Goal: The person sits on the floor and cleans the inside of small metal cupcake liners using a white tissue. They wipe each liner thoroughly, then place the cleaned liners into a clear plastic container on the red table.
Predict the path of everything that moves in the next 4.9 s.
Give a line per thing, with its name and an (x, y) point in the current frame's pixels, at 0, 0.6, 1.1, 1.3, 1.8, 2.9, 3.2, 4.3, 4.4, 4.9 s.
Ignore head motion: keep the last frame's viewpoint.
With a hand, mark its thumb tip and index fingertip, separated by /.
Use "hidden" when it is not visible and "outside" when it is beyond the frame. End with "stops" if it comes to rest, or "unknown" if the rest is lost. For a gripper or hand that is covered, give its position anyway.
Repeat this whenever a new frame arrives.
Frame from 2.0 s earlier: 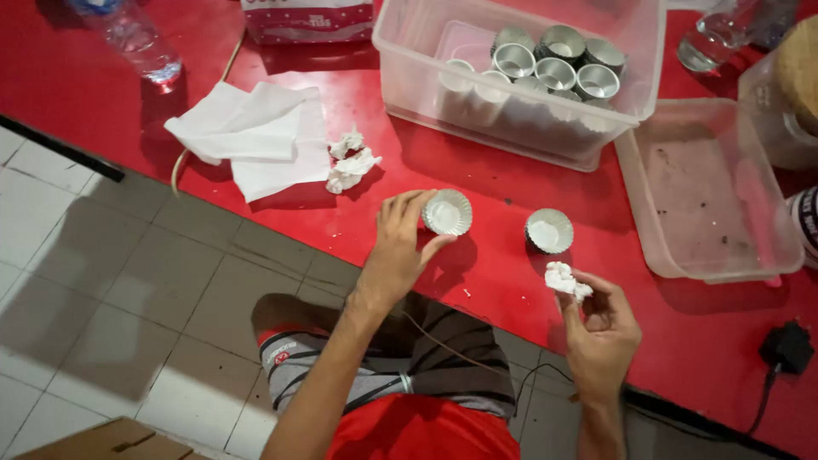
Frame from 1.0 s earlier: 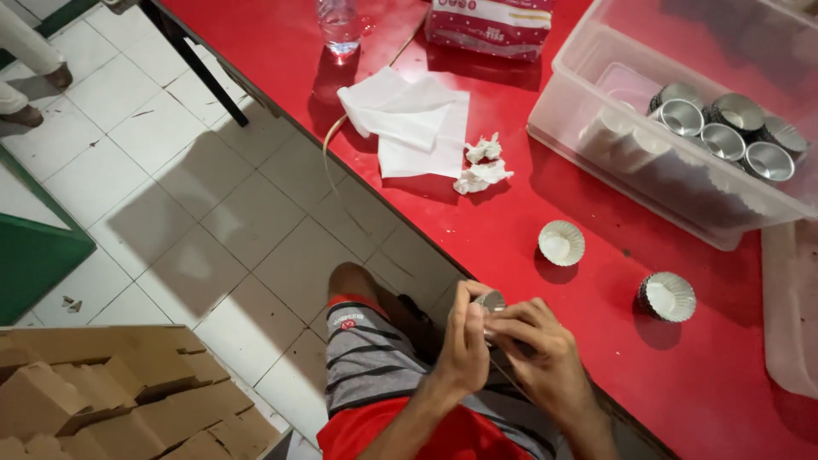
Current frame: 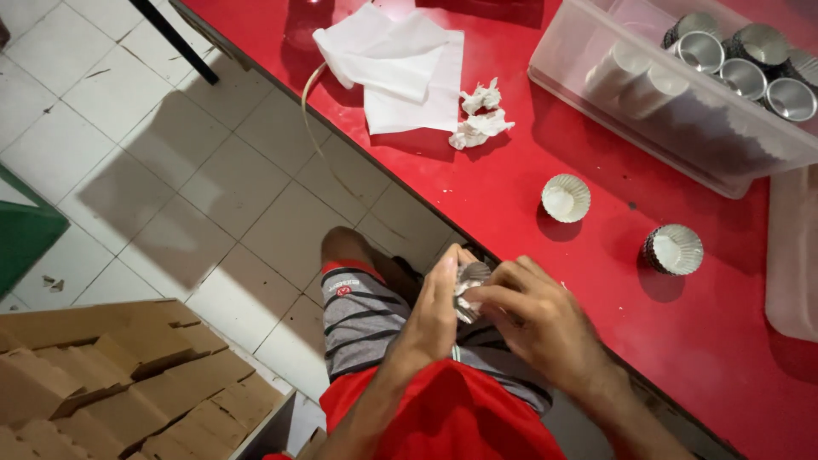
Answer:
fluted metal cupcake liner: (470, 286) (467, 301) (477, 293) (478, 291) (489, 300) (501, 298) (511, 300) (493, 288) (496, 293) (506, 304)
crumpled white tissue wad: (465, 302) (470, 282) (470, 311) (470, 319) (481, 321) (492, 310) (506, 312) (489, 320) (496, 326) (518, 308)
left hand: (449, 259)/(474, 282) (448, 261)/(477, 289) (444, 258)/(476, 275) (456, 299)/(479, 275) (467, 284)/(499, 291) (477, 281)/(499, 301) (488, 288)/(509, 306) (470, 273)/(490, 288) (470, 275)/(493, 293) (480, 281)/(509, 298)
right hand: (478, 301)/(468, 299) (484, 293)/(475, 289) (467, 310)/(468, 314) (470, 302)/(467, 294) (476, 319)/(484, 313) (491, 317)/(493, 308) (502, 320)/(505, 311) (494, 325)/(490, 317) (500, 330)/(497, 322) (527, 312)/(526, 302)

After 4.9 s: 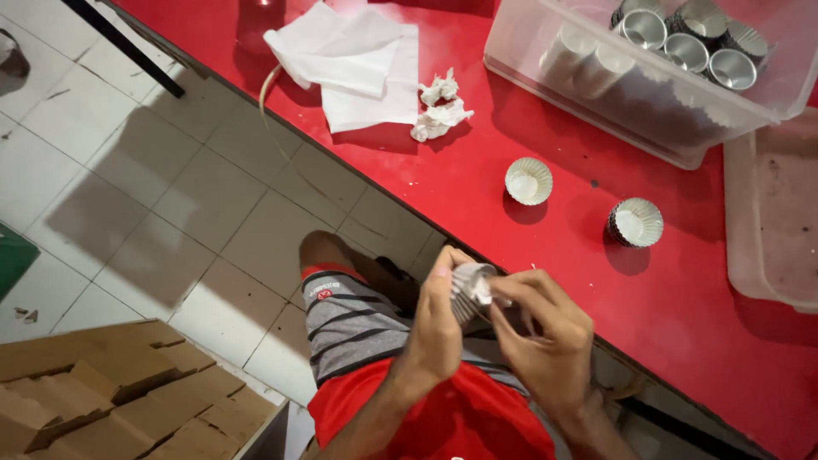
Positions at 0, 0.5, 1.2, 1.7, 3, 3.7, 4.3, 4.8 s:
fluted metal cupcake liner: (472, 289) (459, 283) (442, 290) (447, 284) (441, 285) (443, 290) (428, 292) (430, 293)
crumpled white tissue wad: (482, 291) (464, 288) (451, 290) (442, 296) (438, 312) (443, 292) (435, 316) (432, 320)
left hand: (444, 268)/(475, 283) (435, 275)/(460, 289) (412, 280)/(444, 288) (418, 280)/(442, 291) (408, 276)/(435, 286) (418, 287)/(440, 295) (397, 288)/(426, 297) (397, 286)/(431, 295)
right hand: (492, 295)/(488, 285) (460, 293)/(462, 290) (453, 296)/(453, 287) (436, 307)/(434, 298) (438, 321)/(432, 313) (439, 298)/(442, 294) (439, 323)/(434, 314) (431, 327)/(427, 325)

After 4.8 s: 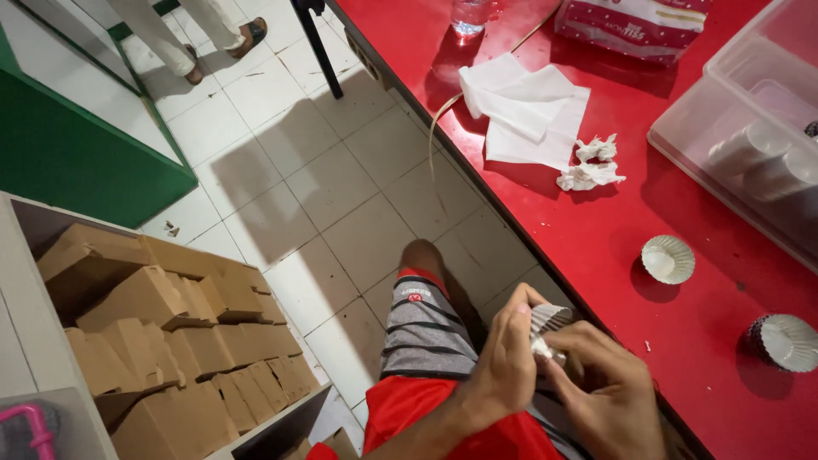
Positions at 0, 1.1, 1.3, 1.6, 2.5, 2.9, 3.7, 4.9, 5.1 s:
fluted metal cupcake liner: (550, 322) (561, 326) (546, 320) (561, 324) (566, 326) (564, 319) (553, 317) (563, 326) (563, 321)
crumpled white tissue wad: (542, 348) (554, 339) (549, 347) (555, 354) (566, 333) (556, 341) (547, 343) (566, 337) (555, 344)
left hand: (521, 304)/(547, 325) (535, 317)/(555, 333) (517, 300)/(541, 317) (533, 301)/(553, 324) (538, 306)/(563, 324) (535, 303)/(561, 318) (523, 296)/(545, 315) (541, 304)/(564, 325) (537, 302)/(558, 323)
right hand: (538, 354)/(535, 351) (556, 342)/(557, 337) (563, 360)/(553, 344) (553, 361)/(548, 350) (560, 339)/(561, 338) (550, 347)/(549, 339) (550, 354)/(543, 342) (578, 339)/(572, 333) (551, 351)/(550, 349)

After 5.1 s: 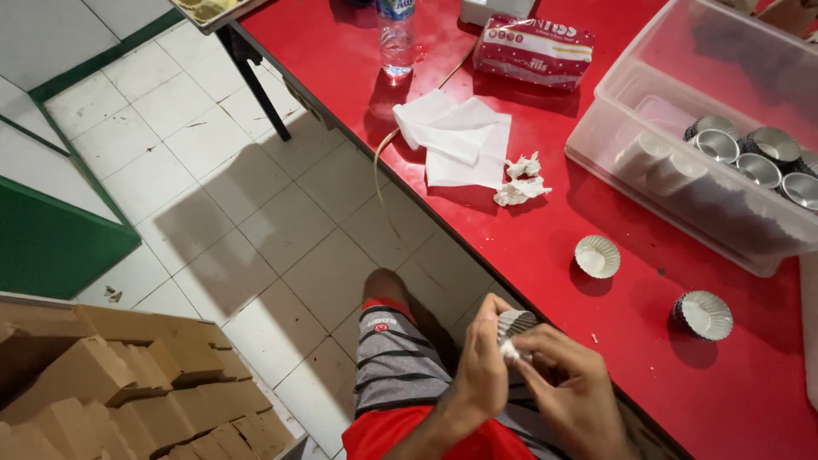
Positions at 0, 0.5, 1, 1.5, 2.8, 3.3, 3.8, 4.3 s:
fluted metal cupcake liner: (515, 327) (516, 325) (527, 322) (530, 321) (558, 326) (556, 312) (549, 313) (537, 319)
crumpled white tissue wad: (510, 350) (520, 341) (524, 333) (540, 319) (568, 339) (655, 346) (550, 331) (604, 336)
left hand: (489, 313)/(512, 330) (491, 307)/(513, 322) (504, 313)/(525, 325) (507, 298)/(535, 314) (535, 300)/(560, 320) (529, 280)/(555, 305) (528, 296)/(548, 312) (507, 289)/(540, 308)
right hand: (507, 358)/(506, 356) (528, 345)/(522, 338) (520, 340)/(523, 337) (547, 321)/(541, 316) (575, 345)/(570, 324) (656, 356)/(655, 346) (550, 343)/(549, 325) (603, 342)/(606, 338)

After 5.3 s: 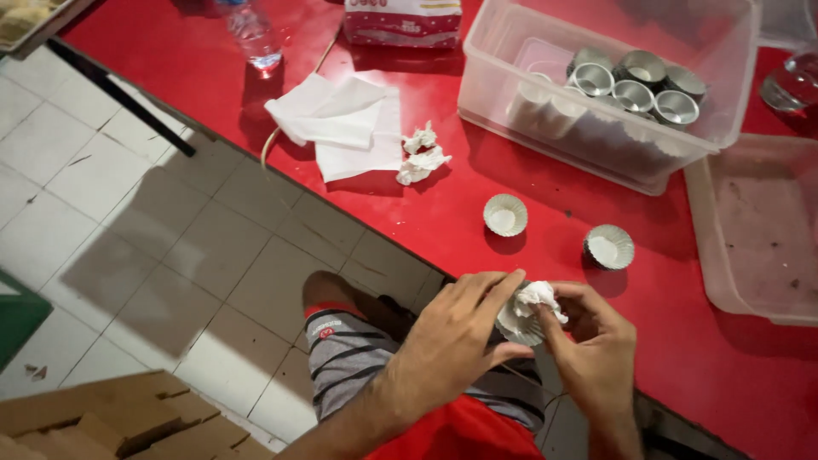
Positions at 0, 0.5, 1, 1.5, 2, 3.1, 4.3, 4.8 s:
fluted metal cupcake liner: (521, 319) (485, 309) (479, 296) (491, 311) (492, 293) (511, 302) (526, 336) (516, 325)
crumpled white tissue wad: (539, 300) (533, 272) (498, 331) (516, 303) (518, 294) (529, 305) (537, 293) (534, 294)
left hand: (530, 355)/(521, 273) (496, 342)/(489, 274) (479, 320)/(475, 263) (503, 340)/(491, 274) (500, 320)/(491, 258) (510, 331)/(504, 264) (520, 375)/(516, 296) (508, 363)/(505, 287)
right hand: (535, 306)/(540, 289) (533, 277)/(539, 251) (499, 332)/(499, 319) (522, 300)/(524, 305) (513, 304)/(513, 301) (529, 330)/(534, 302) (547, 293)/(535, 296) (543, 317)/(539, 292)

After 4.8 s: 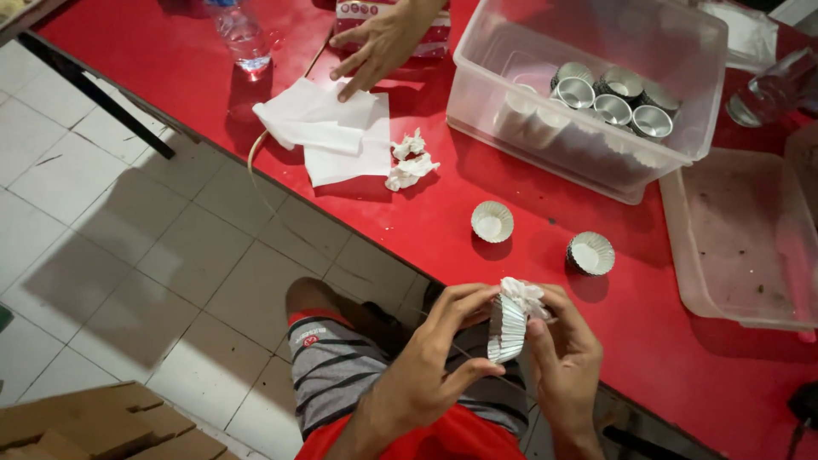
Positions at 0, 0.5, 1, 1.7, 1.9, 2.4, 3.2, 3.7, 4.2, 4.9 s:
fluted metal cupcake liner: (507, 327) (493, 308) (483, 300) (498, 316) (500, 315) (487, 300) (506, 297) (534, 318) (571, 307) (544, 302)
crumpled white tissue wad: (524, 296) (518, 302) (487, 328) (527, 314) (513, 273) (521, 320) (515, 331) (535, 281) (569, 327) (550, 330)
left hand: (502, 364)/(498, 290) (498, 342)/(492, 276) (473, 332)/(477, 267) (502, 351)/(488, 284) (501, 351)/(487, 278) (499, 332)/(474, 269) (511, 331)/(495, 267) (540, 350)/(520, 281) (567, 335)/(565, 280) (550, 332)/(525, 270)
right hand: (533, 319)/(529, 295) (522, 312)/(518, 298) (481, 339)/(481, 332) (527, 313)/(529, 316) (507, 271)/(508, 278) (517, 324)/(525, 329) (521, 356)/(522, 333) (550, 294)/(538, 283) (572, 369)/(563, 338) (552, 351)/(556, 321)

